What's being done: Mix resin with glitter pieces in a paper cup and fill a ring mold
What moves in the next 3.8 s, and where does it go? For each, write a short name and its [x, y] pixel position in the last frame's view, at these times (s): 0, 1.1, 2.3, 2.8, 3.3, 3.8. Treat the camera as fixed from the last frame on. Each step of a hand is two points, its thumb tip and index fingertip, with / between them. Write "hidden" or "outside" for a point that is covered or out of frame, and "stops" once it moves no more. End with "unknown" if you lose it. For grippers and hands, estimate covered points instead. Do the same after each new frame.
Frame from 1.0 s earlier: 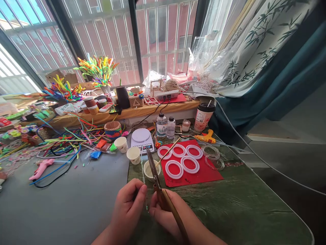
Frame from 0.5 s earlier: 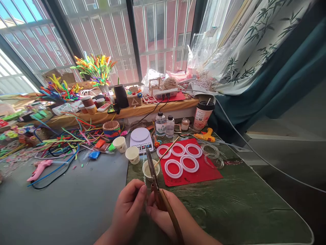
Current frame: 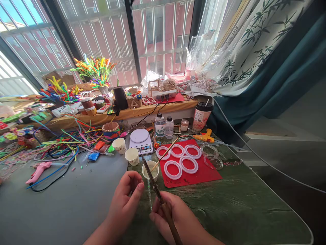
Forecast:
large scissors with brown handles: [162, 202] [171, 192] [159, 206] [168, 181] [162, 177] [160, 196]
thin iridescent glitter strip: [150, 195] [150, 200] [139, 185] [154, 195] [151, 197] [138, 190]
left hand: [141, 180]/[141, 180] [137, 212]/[136, 224] [142, 177]/[143, 177] [157, 203]/[156, 205] [151, 212]/[150, 213] [144, 188]/[141, 190]
right hand: [144, 221]/[155, 212] [166, 204]/[178, 204] [149, 218]/[145, 217] [149, 183]/[153, 187] [144, 181]/[152, 185] [150, 203]/[152, 207]

